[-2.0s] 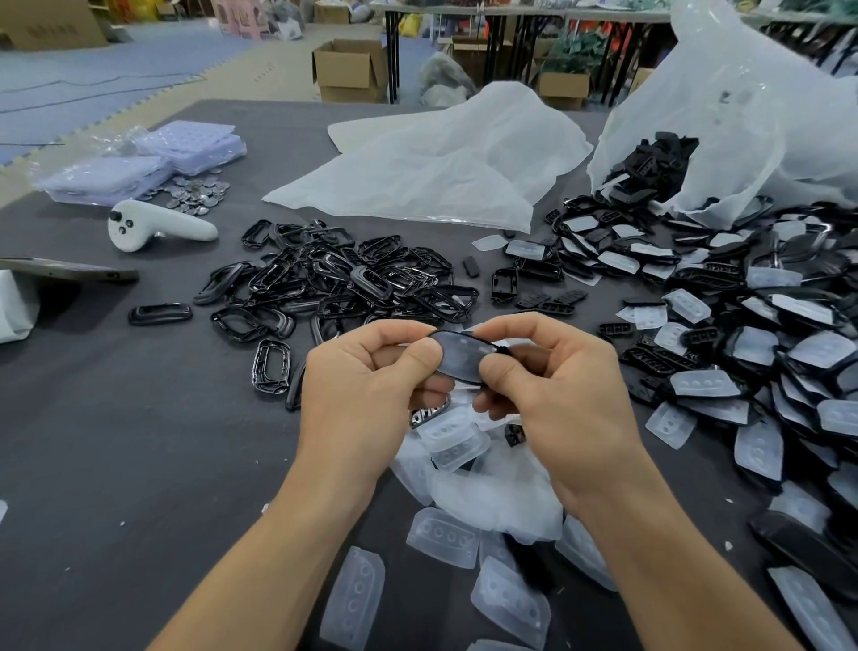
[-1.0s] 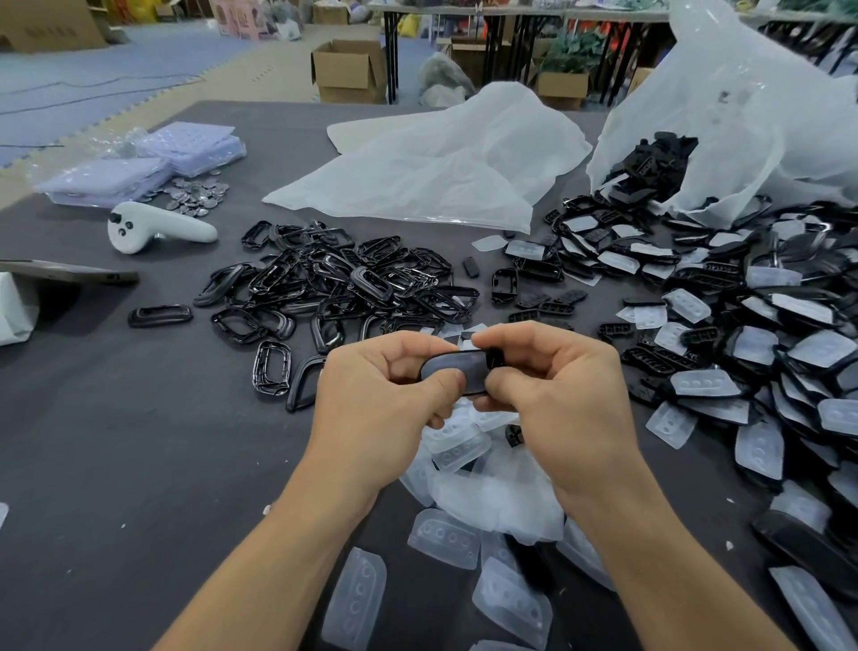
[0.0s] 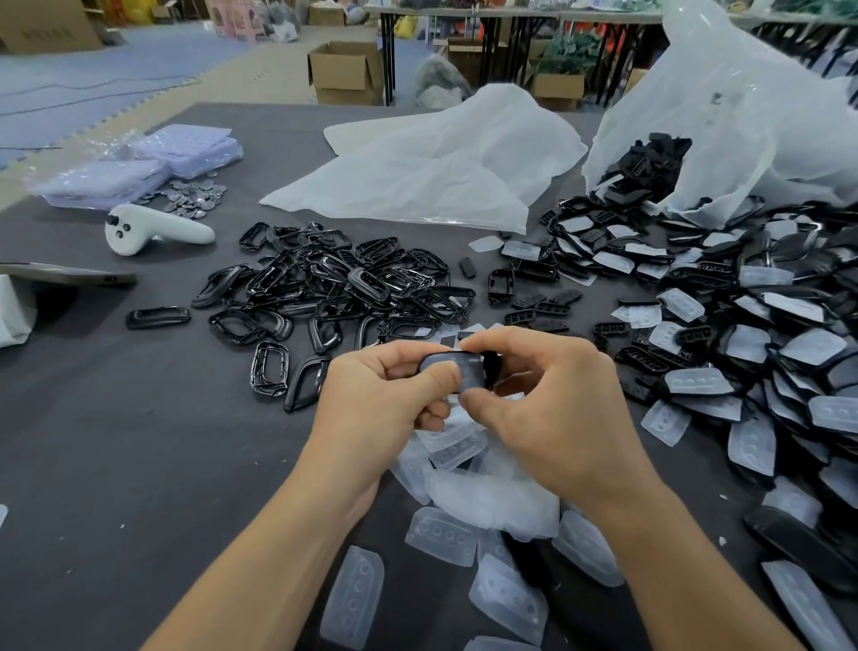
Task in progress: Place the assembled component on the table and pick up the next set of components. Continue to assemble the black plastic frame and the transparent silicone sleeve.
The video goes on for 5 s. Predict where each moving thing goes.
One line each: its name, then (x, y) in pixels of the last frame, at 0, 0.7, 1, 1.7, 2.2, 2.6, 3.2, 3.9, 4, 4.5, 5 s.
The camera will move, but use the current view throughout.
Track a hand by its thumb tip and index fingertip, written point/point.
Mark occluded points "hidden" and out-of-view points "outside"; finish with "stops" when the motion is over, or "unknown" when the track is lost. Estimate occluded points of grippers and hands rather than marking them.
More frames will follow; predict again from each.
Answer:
black key fob shell with silicone sleeve: (460, 370) (644, 339) stops
black plastic frame: hidden hidden hidden (382, 348) (400, 339) (415, 339) (426, 341) (460, 367) (460, 365) (443, 340) (442, 345)
black button insert: hidden hidden hidden (475, 395) (475, 392) (475, 335) (462, 330) (483, 350) (483, 347) (470, 369) (451, 340)
left hand: (453, 374)/(457, 360) (387, 330)/(391, 323) (416, 345)/(407, 301) (377, 356)/(385, 352) (406, 344)/(401, 337) (417, 355)/(418, 327) (440, 367)/(426, 345) (455, 381)/(464, 373) (463, 379)/(471, 366) (443, 355)/(449, 333) (449, 364)/(450, 352)
right hand: (461, 392)/(459, 345) (611, 331)/(660, 305) (487, 359)/(480, 319) (552, 367)/(508, 356) (467, 392)/(469, 393) (490, 350)/(465, 333) (473, 351)/(472, 355) (490, 364)/(468, 348) (487, 371)/(466, 349) (476, 382)/(468, 369) (461, 376)/(449, 350)

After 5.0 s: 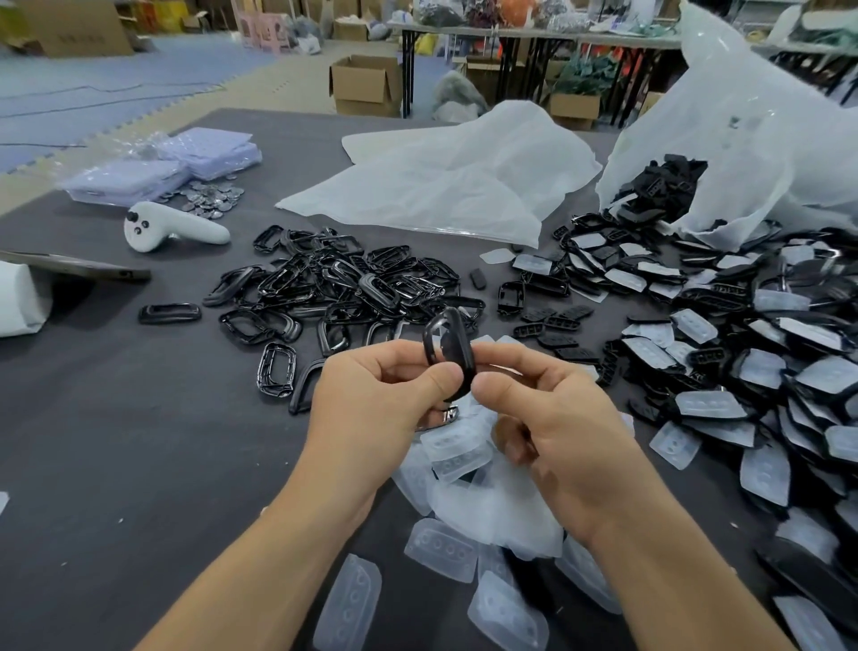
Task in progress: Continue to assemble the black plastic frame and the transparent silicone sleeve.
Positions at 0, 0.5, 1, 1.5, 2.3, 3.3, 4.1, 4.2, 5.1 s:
black plastic frame: (449, 353) (468, 356) (480, 361) (452, 367) (389, 337) (409, 363) (464, 396) (466, 407) (484, 403)
black button insert: (459, 349) (468, 353) (479, 358) (453, 366) (392, 337) (412, 363) hidden hidden hidden
transparent silicone sleeve: hidden hidden hidden hidden hidden hidden (469, 425) (472, 415) (485, 409)
left hand: (455, 373)/(457, 360) (466, 382)/(469, 368) (466, 367)/(467, 362) (432, 376)/(451, 357) (377, 333)/(391, 340) (399, 346)/(412, 364) (472, 378)/(492, 388) (468, 377)/(488, 386) (455, 390)/(489, 393)
right hand: (467, 386)/(456, 359) (480, 380)/(469, 363) (494, 376)/(481, 349) (477, 369)/(490, 310) (490, 380)/(472, 365) (480, 436)/(485, 431) (476, 408)/(464, 385) (476, 399)/(488, 386) (479, 377)/(482, 377)

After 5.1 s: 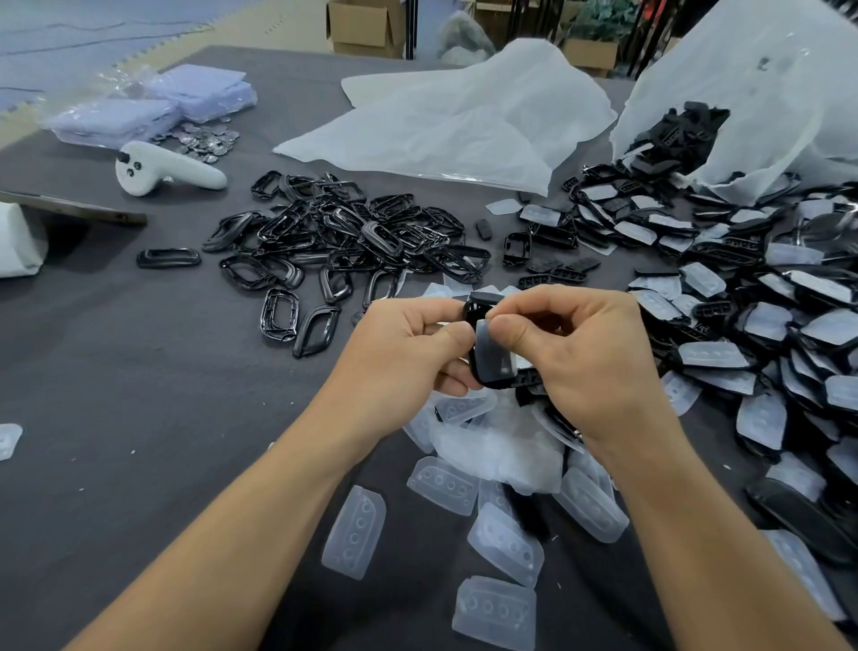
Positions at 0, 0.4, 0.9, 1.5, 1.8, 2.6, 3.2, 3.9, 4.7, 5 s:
black plastic frame: (491, 345) (497, 345) (493, 348) (477, 329) (479, 333) (484, 326) (493, 325) (496, 333) stops
transparent silicone sleeve: (492, 352) (498, 352) (495, 358) (474, 326) (479, 333) (482, 325) (486, 323) (488, 332) (482, 338) (487, 331)
left hand: (462, 333)/(496, 336) (472, 335)/(502, 328) (474, 345)/(501, 335) (467, 345)/(473, 313) (466, 326)/(469, 323) (463, 323)/(473, 337) (470, 348)/(483, 329) (460, 339)/(476, 347) (450, 354)/(476, 350) (452, 346)/(470, 342)
right hand: (487, 320)/(490, 318) (486, 308)/(499, 313) (485, 323)/(493, 321) (486, 327)/(494, 328) (490, 325)/(499, 324) (485, 328)/(489, 325) (488, 318)/(490, 314) (494, 327)/(484, 326) (488, 329)/(477, 332) (476, 329)/(480, 325)

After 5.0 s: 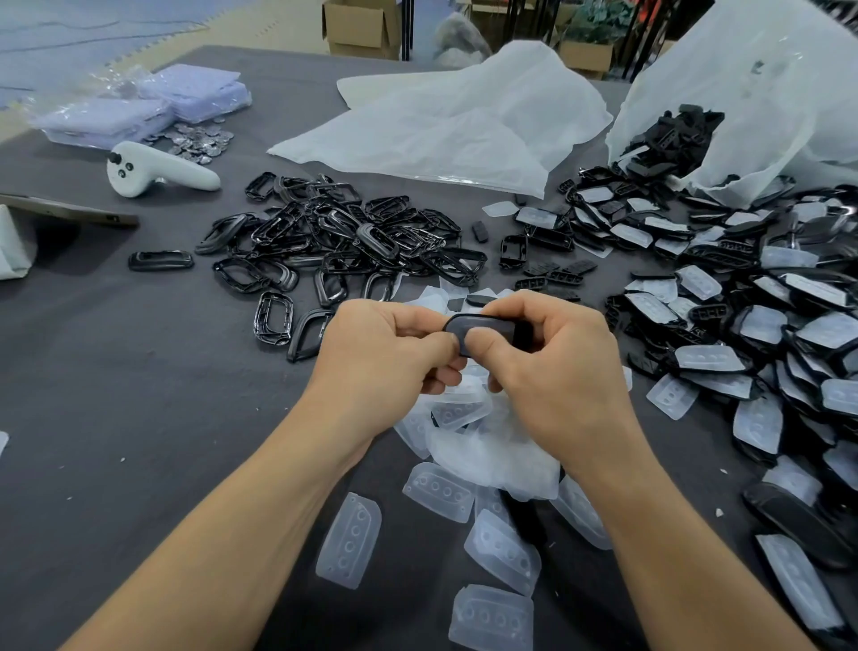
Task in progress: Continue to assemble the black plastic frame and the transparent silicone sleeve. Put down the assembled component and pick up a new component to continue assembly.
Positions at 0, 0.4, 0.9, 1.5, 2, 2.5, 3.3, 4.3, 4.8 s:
black plastic frame: (488, 336) (489, 333) (503, 332) (493, 336) (479, 322) (478, 328) (617, 312) (685, 324) (685, 324)
transparent silicone sleeve: (483, 334) (486, 331) (498, 329) (488, 336) (480, 321) (476, 328) (612, 309) (687, 321) (687, 321)
black plastic frame: (381, 287) (381, 287) (381, 287) (381, 287) (381, 287) (381, 287) (381, 287) (387, 295) (387, 310)
black button insert: hidden hidden hidden hidden hidden hidden hidden (472, 314) (475, 333)
left hand: (447, 350)/(465, 346) (455, 347)/(465, 348) (458, 358)/(485, 338) (474, 328)/(478, 335) (444, 314)/(459, 320) (462, 317)/(473, 292) (428, 309)/(431, 315) (391, 298)/(395, 295) (368, 296)/(381, 252)
right hand: (471, 333)/(475, 329) (474, 340)/(471, 328) (481, 342)/(489, 333) (481, 315)/(476, 336) (499, 322)/(476, 303) (494, 339)/(481, 311) (602, 329)/(608, 292) (485, 309)/(507, 360) (491, 331)/(468, 322)

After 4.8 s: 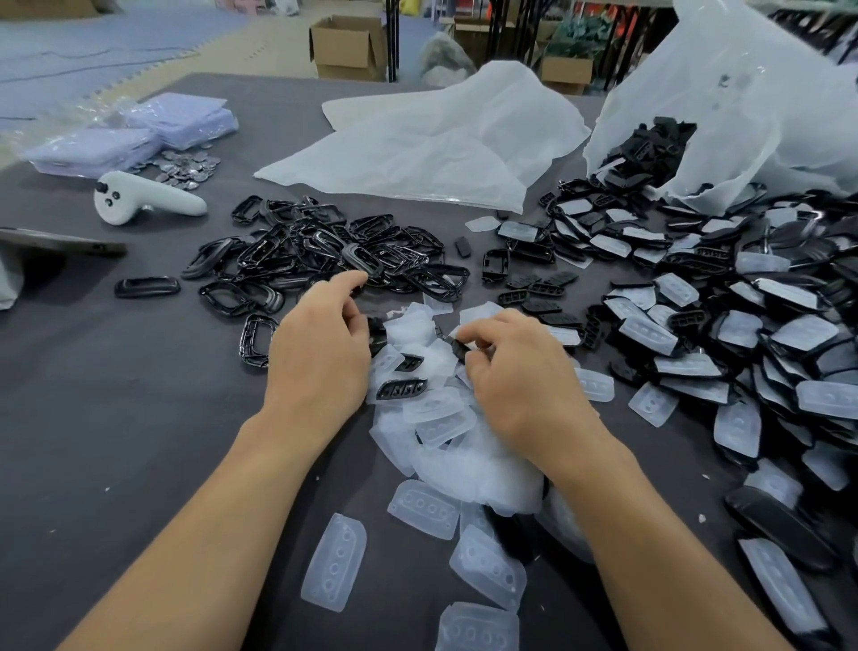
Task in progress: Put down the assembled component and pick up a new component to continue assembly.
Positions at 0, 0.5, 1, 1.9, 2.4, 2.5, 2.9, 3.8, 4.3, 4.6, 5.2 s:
black plastic frame: (371, 329) (368, 324) (422, 324) (441, 318) (451, 323) (451, 323) (451, 315) (463, 354) (460, 349) (457, 361) (447, 344)
black button insert: (459, 348) (457, 345) (447, 316) (448, 330) (446, 338) (459, 325) (504, 304) (455, 355) (457, 355) (458, 363) (448, 343)
left hand: (353, 316)/(364, 271) (344, 306)/(358, 270) (406, 331)/(410, 294) (416, 361)/(426, 298) (432, 368)/(436, 299) (430, 370)/(434, 302) (430, 359)/(431, 301) (430, 380)/(457, 330) (435, 354)/(450, 312) (434, 368)/(440, 330) (433, 359)/(443, 323)
right hand: (475, 345)/(452, 337) (479, 349)/(471, 348) (457, 337)/(468, 334) (464, 327)/(460, 332) (461, 330)/(470, 339) (478, 318)/(479, 329) (516, 305)/(516, 299) (454, 353)/(450, 337) (444, 342)/(476, 290) (441, 338)/(446, 352) (456, 348)/(446, 365)

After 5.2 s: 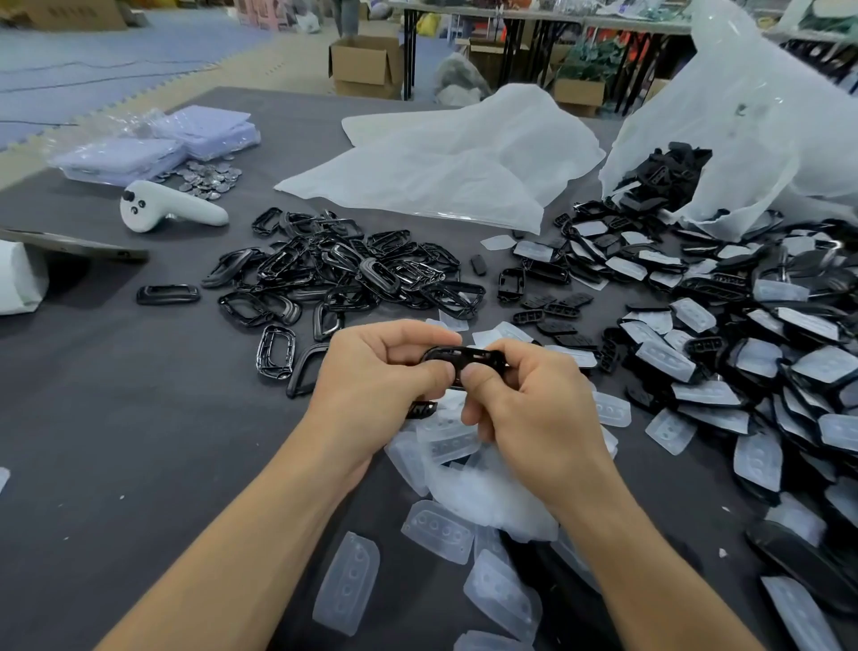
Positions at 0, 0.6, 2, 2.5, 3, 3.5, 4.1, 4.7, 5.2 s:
black plastic frame: (464, 365) (465, 352) (399, 334) (416, 345) (432, 350) (444, 363) (471, 371) (478, 382) (456, 361)
black button insert: (464, 362) (463, 348) (400, 334) (417, 345) (434, 350) (445, 363) hidden hidden hidden
transparent silicone sleeve: hidden hidden (487, 359) (495, 350) (477, 359) (490, 361) (473, 374) (475, 379) (455, 359)
left hand: (447, 378)/(460, 343) (448, 354)/(470, 345) (391, 329)/(408, 325) (412, 338)/(439, 337) (423, 342)/(445, 337) (434, 364)/(454, 330) (454, 375)/(479, 334) (455, 390)/(493, 354) (447, 378)/(475, 342)
right hand: (471, 368)/(461, 385) (469, 350)/(471, 395) (492, 377)/(480, 340) (490, 362)/(490, 356) (471, 351)/(476, 362) (481, 360)/(476, 326) (467, 357)/(468, 349) (461, 354)/(494, 360) (462, 366)/(479, 364)

